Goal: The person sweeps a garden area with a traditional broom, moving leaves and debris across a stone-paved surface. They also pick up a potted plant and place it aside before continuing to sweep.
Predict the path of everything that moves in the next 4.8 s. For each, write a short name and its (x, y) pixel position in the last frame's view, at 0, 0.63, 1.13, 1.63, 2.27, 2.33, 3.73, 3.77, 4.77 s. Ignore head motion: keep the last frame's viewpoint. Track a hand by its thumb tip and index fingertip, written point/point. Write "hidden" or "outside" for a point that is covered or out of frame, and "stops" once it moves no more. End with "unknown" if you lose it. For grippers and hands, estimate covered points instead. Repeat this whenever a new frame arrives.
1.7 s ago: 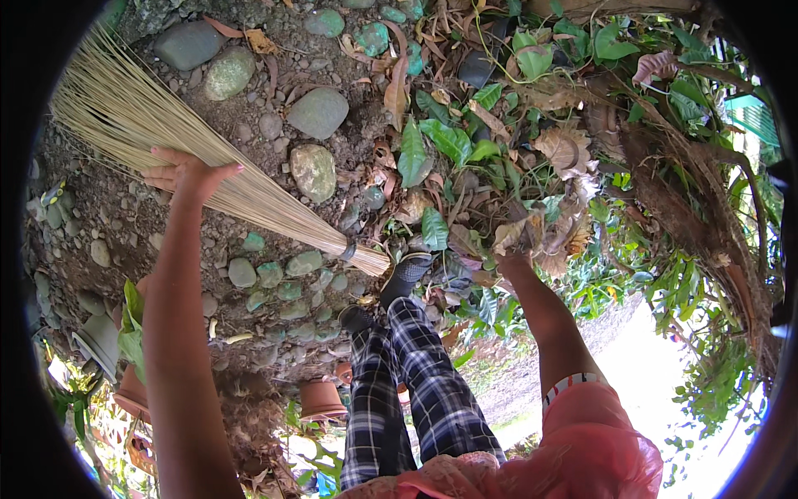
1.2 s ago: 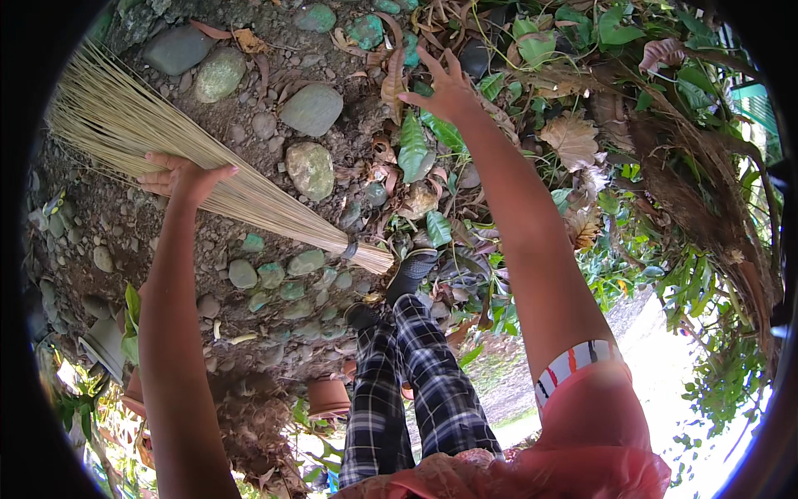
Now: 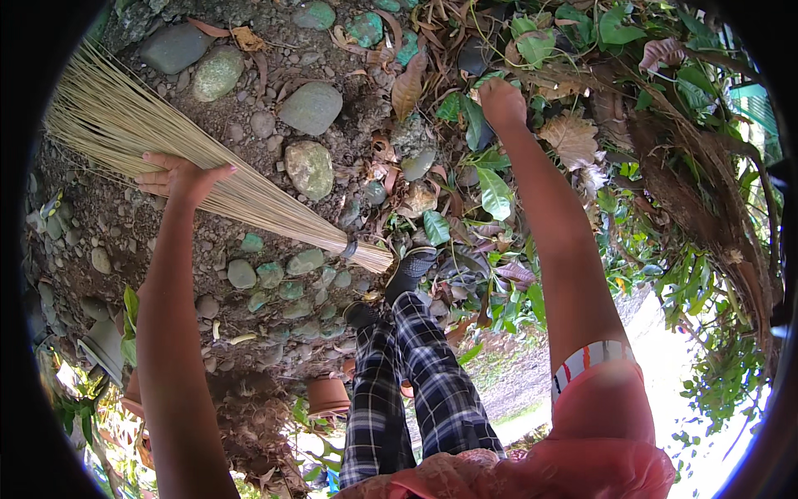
straw stick broom: (206, 175) (205, 178) (203, 175) (203, 175) (188, 170) (188, 170) (190, 167) stops
forked wooden stick: hidden hidden hidden hidden outside outside outside (492, 7) (504, 36)
red and white wrapper: hidden hidden hidden hidden hidden hidden outside outside (374, 24)
left hand: (229, 162)/(154, 157) (230, 174)/(180, 152) (222, 170)/(172, 156) (224, 174)/(152, 154) (234, 171)/(150, 161) (235, 171)/(150, 161) (236, 168)/(155, 159) stops
right hand: (480, 82)/(485, 83) (517, 82)/(544, 62) (528, 90)/(546, 73) (518, 85)/(545, 62) (434, 8)/outside outside (514, 15)/(518, 28) (507, 31)/(509, 44) (555, 90)/(548, 60)

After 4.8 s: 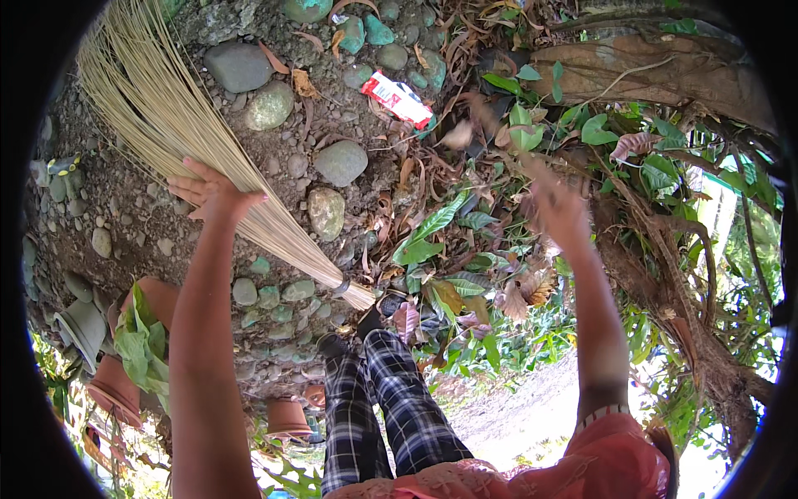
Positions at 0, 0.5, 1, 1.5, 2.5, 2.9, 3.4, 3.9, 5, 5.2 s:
forked wooden stick: (509, 143) (457, 209) (473, 134) (478, 132) (473, 261) (473, 292) (490, 265) (475, 230) (426, 197) (483, 298)
red and white wrapper: (398, 100) (398, 100) (398, 100) (398, 100) (481, 256) (490, 254) (518, 267) stops
left hand: (259, 191)/(185, 159) (261, 192)/(185, 160) (259, 189)/(183, 158) (257, 186)/(183, 157) (250, 187)/(177, 157) (246, 181)/(175, 152) (246, 180)/(173, 153) (245, 184)/(173, 155) (250, 186)/(174, 156) (254, 185)/(175, 159)
right hand: (535, 187)/(535, 161) (475, 244)/(478, 220) (477, 159)/(484, 138) (484, 162)/(491, 142) (468, 304)/(483, 278) (473, 323)/(481, 299) (491, 295)/(496, 274) (486, 268)/(486, 244) (437, 246)/(440, 217) (489, 320)/(492, 298)

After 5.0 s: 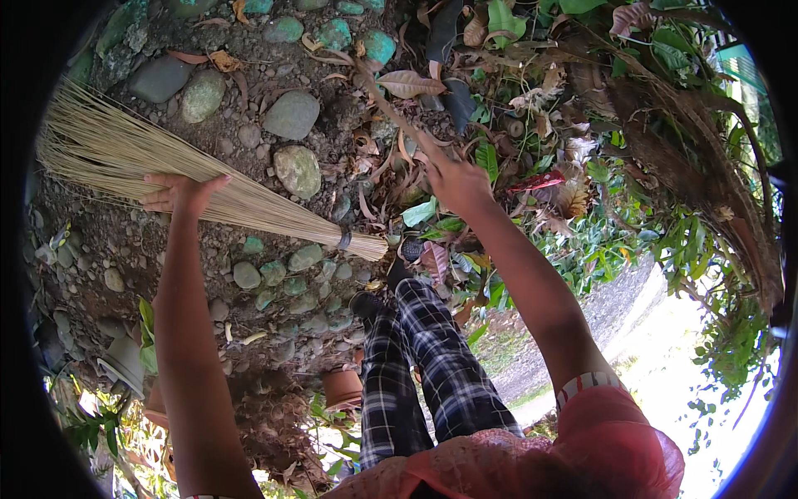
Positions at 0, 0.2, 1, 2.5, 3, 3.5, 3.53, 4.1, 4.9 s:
straw stick broom: (199, 183) (199, 185) (198, 182) (569, 373) (554, 370) (518, 377) (523, 373) (513, 371) (528, 355)
forked wooden stick: (399, 121) (505, 221) (430, 186) hidden hidden hidden hidden hidden hidden
left hand: (224, 175)/(147, 179) (226, 172)/(147, 181) (217, 168)/(146, 174) (311, 423)/(281, 388) (307, 418)/(277, 386) (349, 417)/(320, 383) (345, 420)/(317, 386) outside/(320, 477) (332, 492)/(334, 480)
right hand: (433, 171)/(427, 139) (516, 245)/(515, 219) (461, 235)/(458, 207) (563, 429)/(583, 388) (553, 399)/(546, 386) (519, 413)/(518, 381) (520, 411)/(520, 384) (507, 456)/(504, 442) (498, 430)/(496, 415)

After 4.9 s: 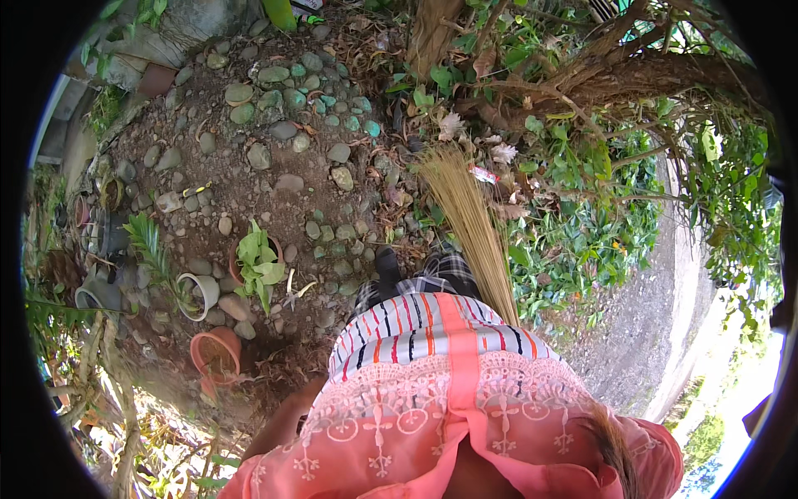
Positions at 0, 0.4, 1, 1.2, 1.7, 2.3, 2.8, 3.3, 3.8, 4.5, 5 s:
straw stick broom: (484, 256) (502, 255) (487, 268) (465, 270) (455, 249) (535, 273) (414, 231) (367, 181) (336, 160) (355, 165) (354, 165)
forked wooden stick: hidden hidden hidden hidden hidden hidden (490, 193) (490, 193) (478, 193) (481, 178) (486, 205)
left hand: (338, 389)/(343, 387) (344, 389)/(348, 389) (341, 399)/(343, 396) (334, 402)/(338, 398) (317, 378)/(321, 376) (393, 257)/(387, 255) (417, 225)/(410, 231) (372, 154)/(354, 156) (344, 167)/(327, 155) (361, 169)/(352, 153) (359, 169)/(351, 152)
right hand: (490, 338)/(488, 331) (499, 338)/(497, 331) (508, 376)/(504, 368) (499, 375)/(493, 367) (468, 307)/(467, 301) (532, 304)/(534, 301) (436, 271)/(434, 251) (483, 229)/(485, 230) (483, 200)/(488, 197) (484, 184)/(491, 180) (490, 222)/(497, 216)

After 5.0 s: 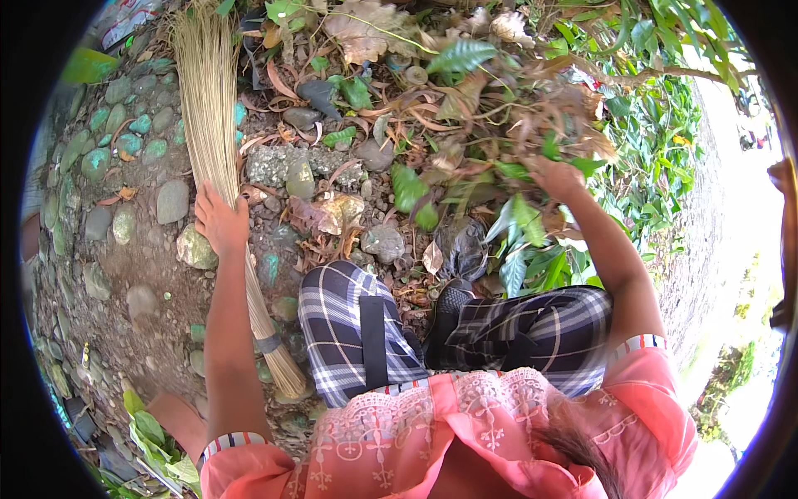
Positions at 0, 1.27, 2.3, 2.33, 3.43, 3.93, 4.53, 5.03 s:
forked wooden stick: (514, 147) hidden (569, 165) (561, 164) (587, 158) (554, 169) (377, 116) (413, 104)
right hand: (532, 175)/(538, 159) (594, 174)/(603, 168) (563, 193)/(598, 173) (555, 195)/(587, 173) (579, 171)/(580, 176) (565, 179)/(567, 184) (425, 125)/(436, 122) (461, 99)/(468, 101)

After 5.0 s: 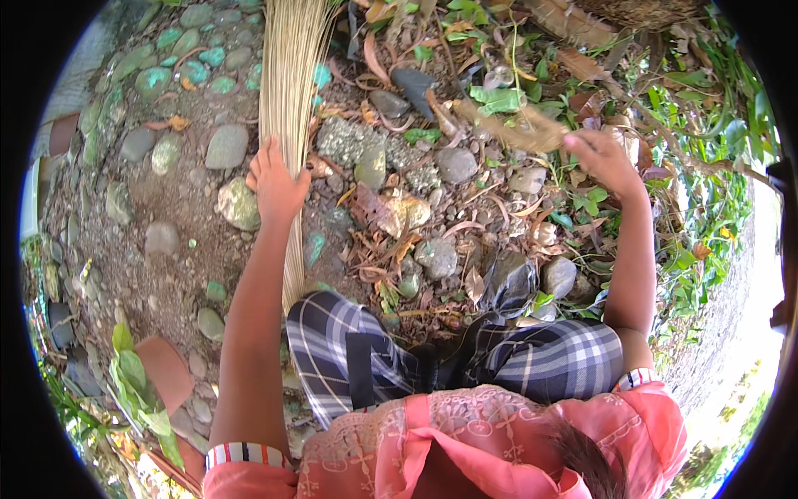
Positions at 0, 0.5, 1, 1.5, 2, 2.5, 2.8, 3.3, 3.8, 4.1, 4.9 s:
forked wooden stick: (514, 130) (436, 173) (403, 227) (474, 197) (478, 180) stops
right hand: (562, 141)/(563, 144) (502, 175)/(500, 172) (444, 236)/(453, 219) (509, 198)/(508, 181) outside outside outside (402, 54)/(424, 16) (428, 75)/(433, 47) (463, 54)/(460, 5) (457, 66)/(459, 46)

